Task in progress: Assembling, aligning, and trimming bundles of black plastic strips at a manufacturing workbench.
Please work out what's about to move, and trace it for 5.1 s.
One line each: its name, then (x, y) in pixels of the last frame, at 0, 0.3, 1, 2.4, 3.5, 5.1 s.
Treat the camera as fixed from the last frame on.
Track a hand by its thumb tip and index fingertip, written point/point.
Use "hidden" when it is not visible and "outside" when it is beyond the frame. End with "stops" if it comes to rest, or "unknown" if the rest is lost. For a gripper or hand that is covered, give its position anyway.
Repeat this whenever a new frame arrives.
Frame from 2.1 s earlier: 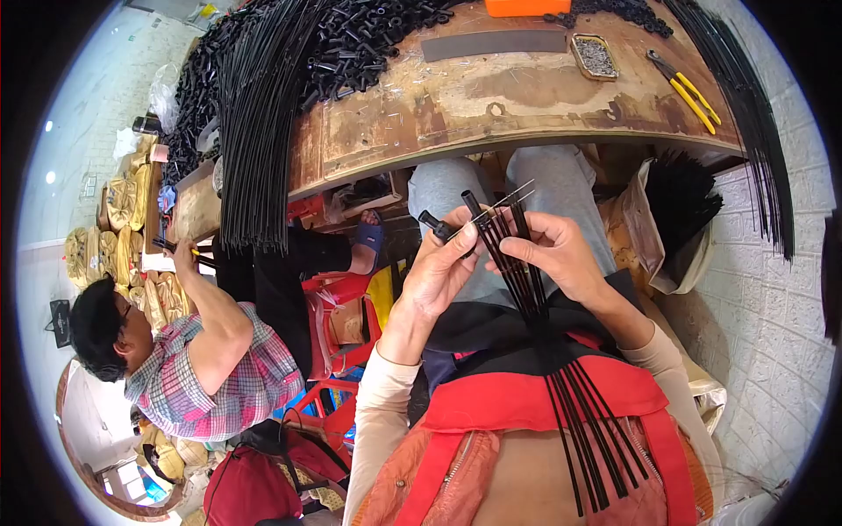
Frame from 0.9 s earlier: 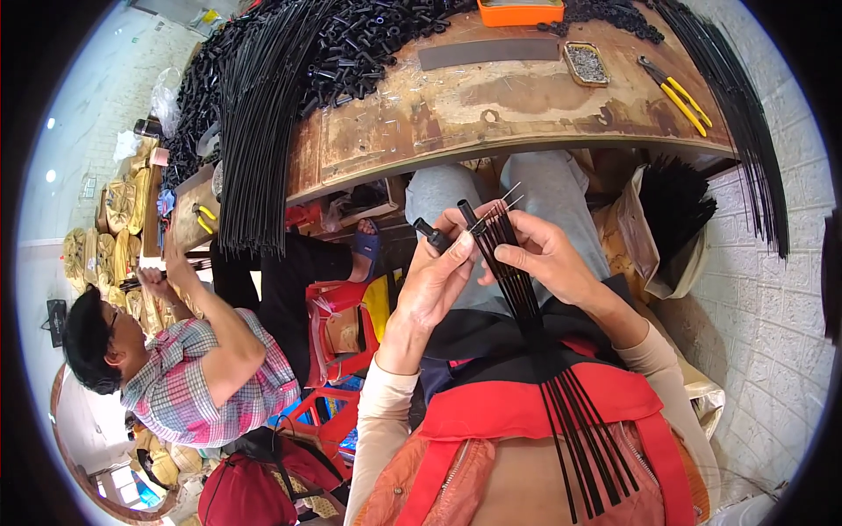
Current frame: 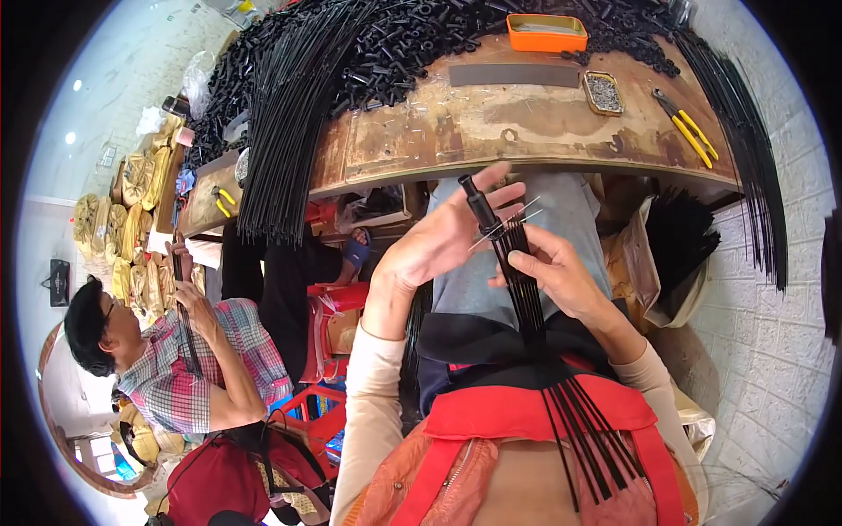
black plastic runner sleeve: (479, 204) (489, 199) (470, 186) (478, 194) (472, 197) (481, 201)
left hand: (471, 215)/(515, 192) (457, 220)/(465, 205) (476, 199)/(472, 179) (474, 231)/(454, 181) (487, 232)/(452, 182) (486, 238)/(481, 186)

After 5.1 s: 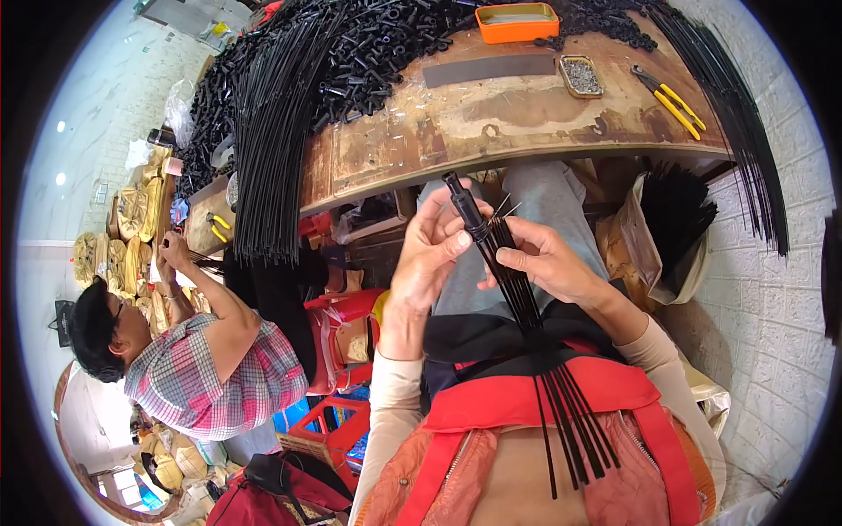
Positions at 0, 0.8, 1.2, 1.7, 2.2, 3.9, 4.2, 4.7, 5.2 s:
bundle of black ribs: (531, 331) (468, 261) (450, 255) (451, 242) (445, 250) (445, 221) (441, 222) (448, 222) (456, 228)
black plastic runner sleeve: (464, 204) (429, 197) (421, 191) (421, 187) (412, 198) (437, 158) (437, 158) (445, 157) (446, 167)
left hand: (473, 240)/(463, 188) (449, 238)/(435, 208) (435, 227)/(426, 199) (440, 223)/(434, 194) (432, 230)/(428, 200) (467, 200)/(457, 187) (470, 203)/(458, 190) (468, 196)/(461, 182) (474, 205)/(475, 196)
right hand: (501, 253)/(480, 242) (482, 243)/(474, 227) (471, 240)/(465, 233) (470, 235)/(463, 232) (469, 239)/(455, 236) (475, 216)/(477, 211) (476, 216)/(477, 212) (480, 208)/(474, 197) (487, 220)/(480, 209)

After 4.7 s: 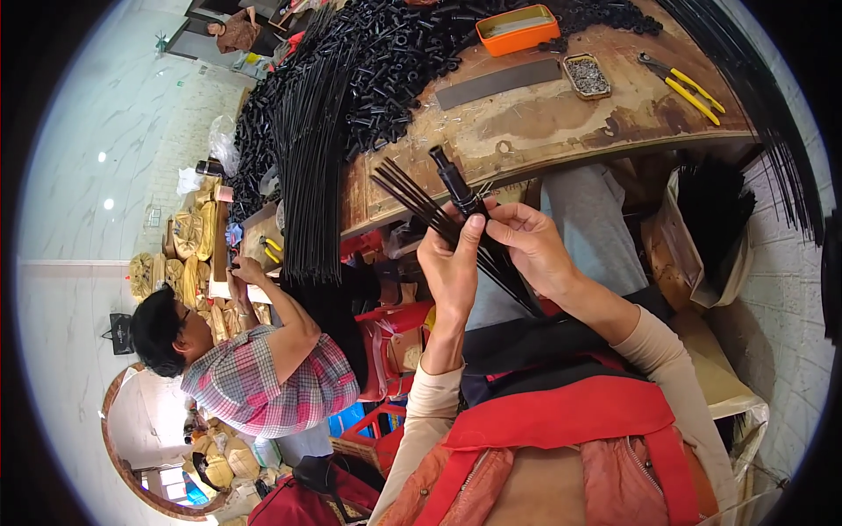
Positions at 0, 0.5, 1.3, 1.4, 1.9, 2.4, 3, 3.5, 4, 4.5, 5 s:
bundle of black ribs: (463, 239) (469, 246) (457, 251) (458, 250) (463, 245) (467, 250) (506, 220) (535, 229) (463, 266) (483, 263) (482, 251)
black plastic runner sleeve: (454, 179) (454, 188) (441, 197) (443, 196) (450, 196) (448, 204) (505, 180) (533, 179) (458, 236) (477, 226) (473, 210)
yellow-handled cutting pliers: (682, 85) (682, 85) (682, 85) (682, 85) (682, 85) (682, 85) (682, 85) (682, 85) (578, 223) (555, 255) (567, 234)
left hand: (477, 214)/(472, 201) (482, 223)/(485, 213) (485, 230)/(473, 218) (485, 228)/(477, 217) (492, 229)/(490, 216) (490, 233)/(499, 229) (521, 214)/(528, 222) (562, 208)/(562, 195) (501, 250)/(502, 229) (512, 261)/(524, 225) (511, 247)/(520, 210)
right hand: (493, 224)/(487, 213) (499, 235)/(494, 225) (486, 242)/(485, 235) (488, 239)/(485, 231) (498, 243)/(498, 232) (495, 241)/(474, 239) (628, 157)/(623, 116) (679, 86)/(679, 63) (593, 226)/(577, 206) (592, 245)/(547, 215) (596, 240)/(557, 201)

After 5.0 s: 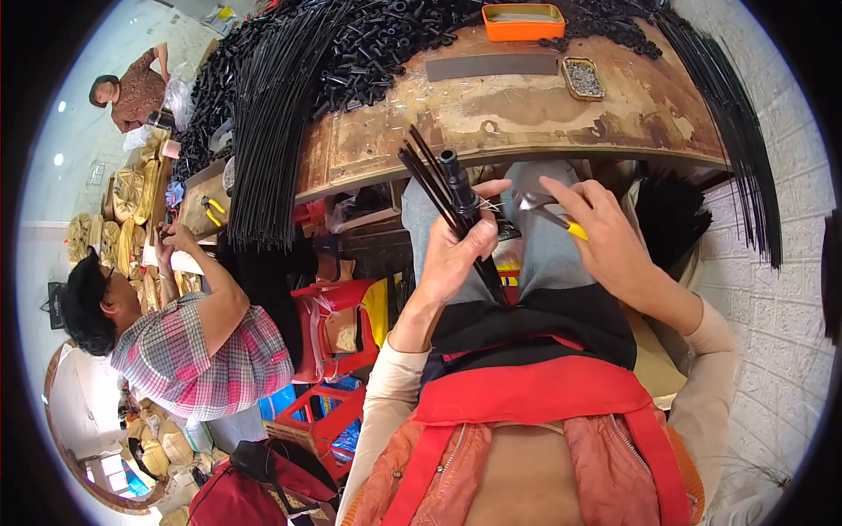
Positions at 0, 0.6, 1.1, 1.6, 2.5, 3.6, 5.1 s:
black plastic runner sleeve: (459, 183) (474, 187) (485, 192) (490, 191) (479, 186) (465, 181) (476, 169)
yellow-handled cutting pliers: (563, 218) (549, 217) (569, 232) (569, 251) (573, 228) (556, 218) (547, 214)
left hand: (499, 225)/(506, 190) (505, 228)/(513, 192) (514, 230)/(525, 196) (507, 227)/(525, 201) (507, 220)/(501, 238) (496, 212)/(492, 227) (502, 212)/(505, 177)
right hand: (575, 230)/(546, 186) (572, 219)/(536, 183) (593, 249)/(583, 218) (579, 294)/(575, 268) (563, 228)/(609, 266) (573, 232)/(549, 181) (568, 237)/(559, 210)

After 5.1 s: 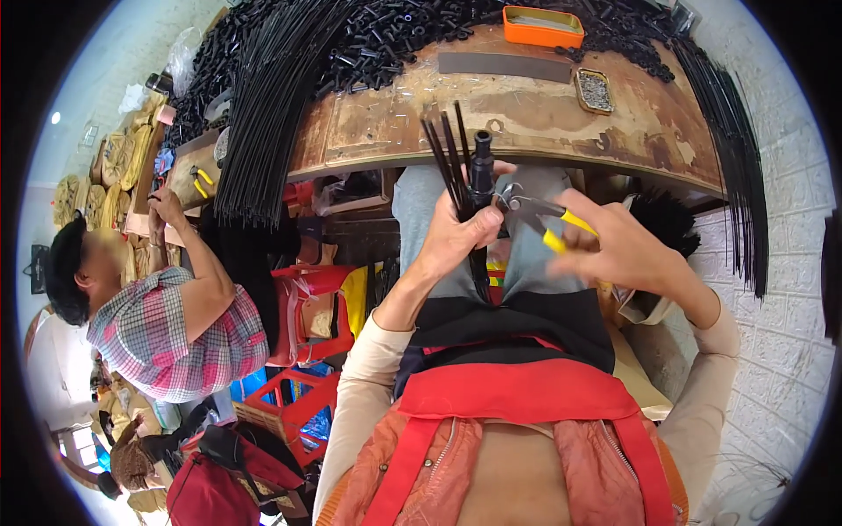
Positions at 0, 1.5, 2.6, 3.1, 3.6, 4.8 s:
bundle of black ribs: (470, 213) (478, 223) (473, 232) (471, 193) (493, 183) (467, 222)
black plastic runner sleeve: (482, 167) (497, 193) (488, 200) (472, 157) (500, 145) (470, 176)
yellow-handled cutting pliers: (553, 221) (562, 263) (561, 260) (594, 154) (587, 98) (608, 149)
left hand: (504, 213)/(509, 179) (510, 232)/(528, 212) (502, 239)/(508, 222) (493, 186)/(501, 174) (513, 169)/(520, 168) (496, 210)/(501, 198)
right hand: (565, 245)/(559, 217) (576, 298)/(560, 315) (549, 273)/(566, 284) (603, 163)/(600, 150) (603, 105)/(600, 96) (568, 168)/(566, 156)

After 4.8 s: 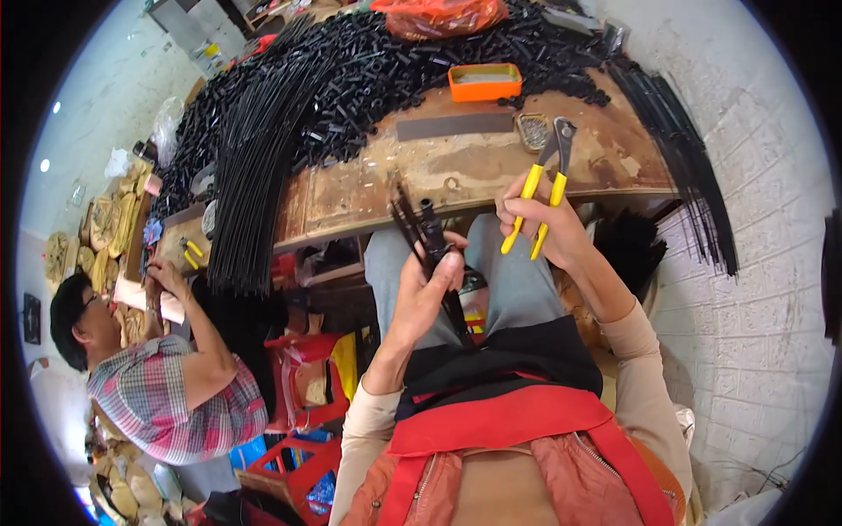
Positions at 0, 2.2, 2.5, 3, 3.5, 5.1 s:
bundle of black ribs: (434, 270) (446, 268) (448, 265) (445, 267) (442, 263) (461, 268)
black plastic runner sleeve: (432, 229) (453, 235) (455, 231) (455, 234) (450, 231) (469, 233)
yellow-handled cutting pliers: (546, 181) (518, 243) (519, 232) (518, 238) (503, 257) (543, 266)
left hand: (457, 255)/(461, 245) (448, 254)/(478, 228) (447, 249)/(480, 226) (448, 252)/(475, 229) (442, 245)/(478, 223) (449, 244)/(486, 259)
right hand: (513, 207)/(511, 196) (481, 259)/(477, 254) (485, 248)/(480, 249) (481, 255)/(477, 251) (476, 262)/(479, 251) (536, 279)/(526, 266)

